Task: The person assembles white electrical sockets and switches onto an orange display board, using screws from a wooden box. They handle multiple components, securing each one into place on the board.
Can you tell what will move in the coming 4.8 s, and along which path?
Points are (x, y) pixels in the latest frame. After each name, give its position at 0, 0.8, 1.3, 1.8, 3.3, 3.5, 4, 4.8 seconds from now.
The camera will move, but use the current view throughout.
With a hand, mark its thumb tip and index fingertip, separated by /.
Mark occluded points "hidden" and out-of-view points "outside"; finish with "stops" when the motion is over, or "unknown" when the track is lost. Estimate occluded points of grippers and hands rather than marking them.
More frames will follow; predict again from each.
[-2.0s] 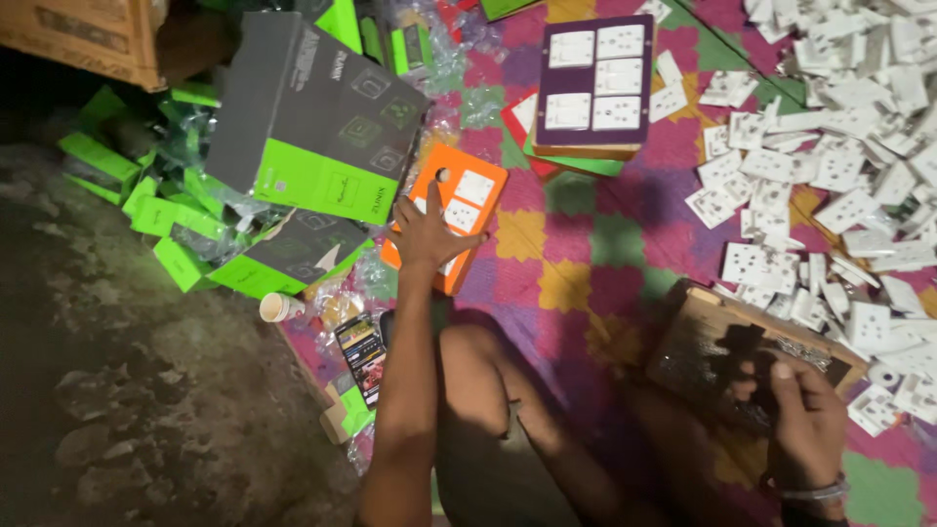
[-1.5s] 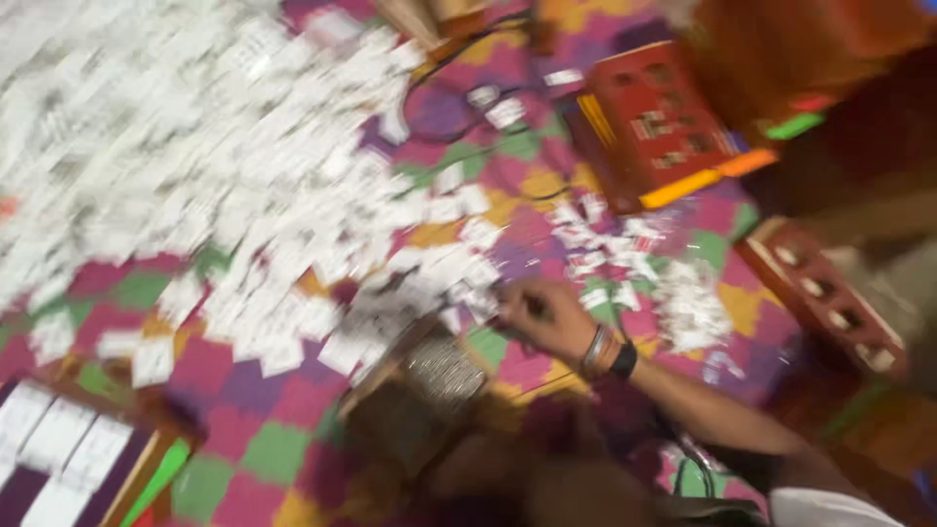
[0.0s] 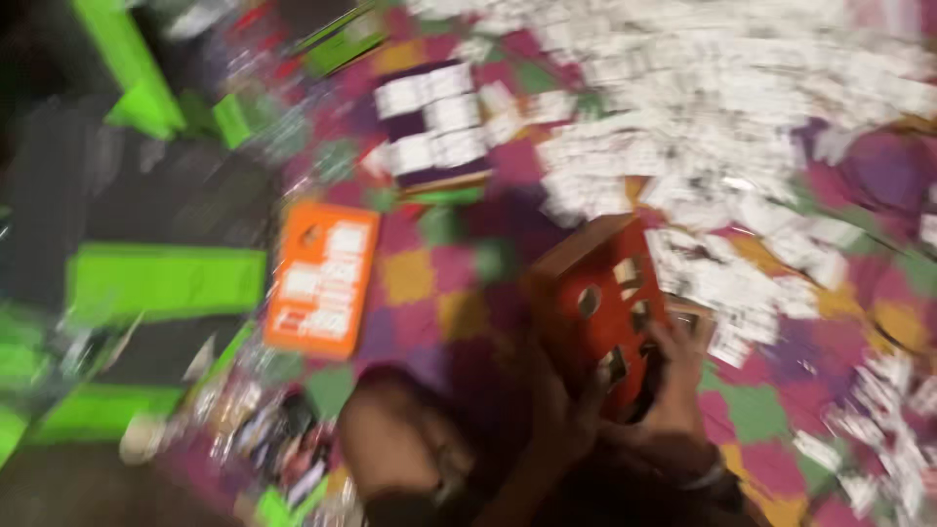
red faceplate with cutouts: (612, 319) (343, 334) (269, 290) (362, 303) (513, 316) (515, 306) (533, 318) (581, 362)
wooden switchboard box: (574, 315) (426, 291) (315, 287) stops
small white wired module: hidden hidden hidden hidden hidden (886, 460) (845, 462) (676, 399)
left hand: (602, 385)/(556, 324) (414, 370)/(313, 283) (327, 305)/(230, 267) (415, 344)/(332, 271) (423, 316)/(471, 301) (421, 307)/(464, 289) (444, 309)/(484, 292) (548, 362)/(496, 309)
right hand: (605, 418)/(677, 330) (455, 452)/(455, 367) (490, 421)/(485, 374) (557, 383)/(566, 325) (862, 425)/(874, 415) (847, 467)/(858, 452) (817, 475)/(843, 460) (697, 414)/(666, 369)

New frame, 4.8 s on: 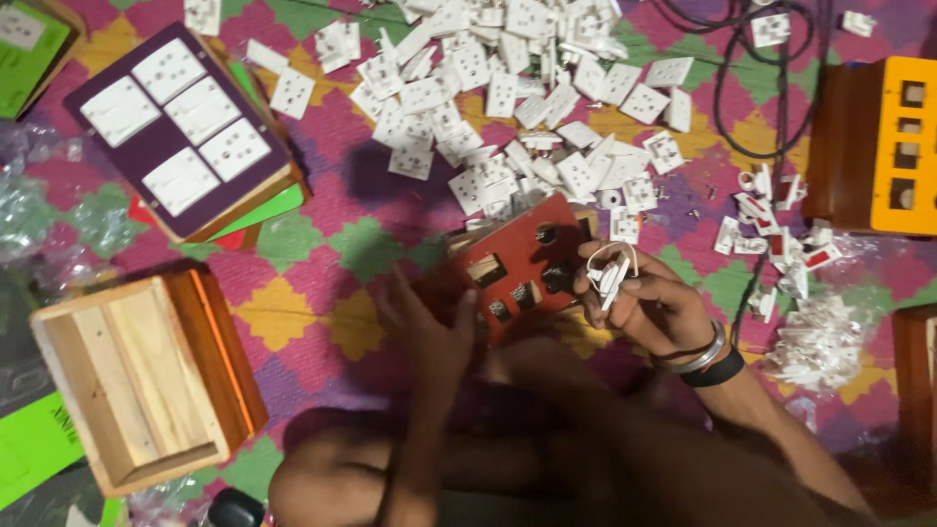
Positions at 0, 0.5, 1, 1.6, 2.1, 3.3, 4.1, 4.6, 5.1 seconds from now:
small white wired module: (609, 278) (560, 313) (559, 322) (558, 305) (559, 335) (571, 351) (581, 313) (564, 309) (559, 329)
left hand: (474, 294)/(395, 263) (520, 318)/(517, 310) (554, 345)/(535, 311) (507, 305)/(506, 298) (532, 335)/(532, 340) (528, 317)/(532, 329) (517, 363)/(540, 359) (501, 302)/(498, 291) (502, 302)/(496, 294)
right hand: (633, 284)/(590, 252) (540, 319)/(533, 308) (548, 322)/(545, 316) (539, 323)/(542, 307) (545, 331)/(543, 319) (551, 334)/(551, 324) (560, 332)/(556, 323) (538, 322)/(538, 313) (531, 331)/(535, 316)

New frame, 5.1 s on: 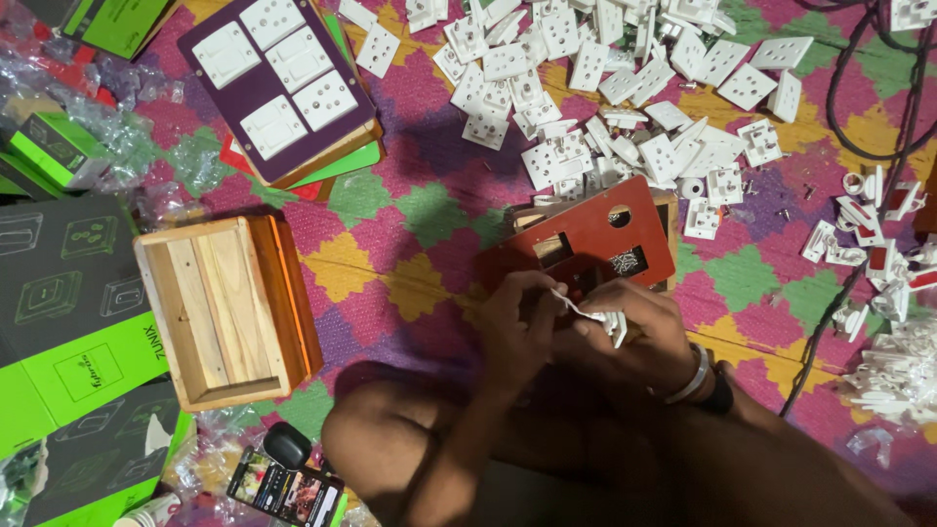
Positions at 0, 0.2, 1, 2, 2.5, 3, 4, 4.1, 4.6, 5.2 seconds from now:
small white wired module: (612, 326) (611, 328) (618, 317) (596, 302) (604, 309) (606, 323) (589, 322) (589, 324) (596, 338) (582, 331)
left hand: (555, 291)/(550, 283) (558, 293)/(545, 286) (555, 311)/(543, 289) (587, 319)/(586, 320) (589, 323)/(586, 314) (583, 317)/(579, 302) (578, 312)/(571, 306) (578, 315)/(565, 311) (572, 321)/(566, 312) (563, 310)/(568, 301)
right hand: (581, 325)/(588, 310) (579, 325)/(584, 310) (586, 315)/(587, 304) (609, 273)/(564, 295) (610, 270)/(580, 298) (601, 292)/(594, 287) (596, 300)/(589, 302) (596, 299)/(589, 302) (596, 309)/(585, 308) (589, 317)/(579, 318)

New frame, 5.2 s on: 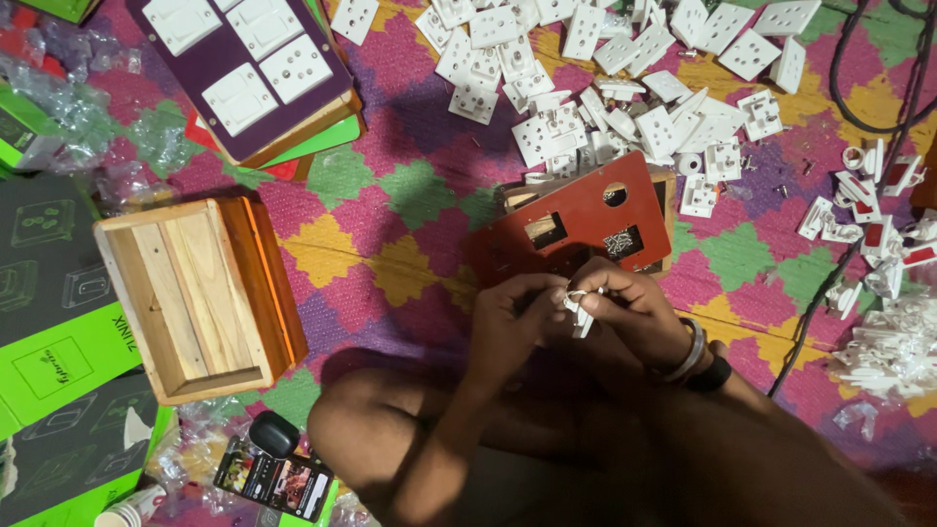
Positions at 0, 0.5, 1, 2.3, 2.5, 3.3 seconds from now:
left hand: (561, 293)/(565, 284) (572, 291)/(567, 279) (563, 294)/(571, 285) (561, 289)/(568, 270) (574, 291)/(578, 270) (575, 296)/(574, 285)
right hand: (587, 301)/(577, 302) (581, 294)/(581, 287) (585, 288)/(579, 287) (601, 278)/(592, 272) (602, 278)/(593, 268) (603, 285)/(594, 282)

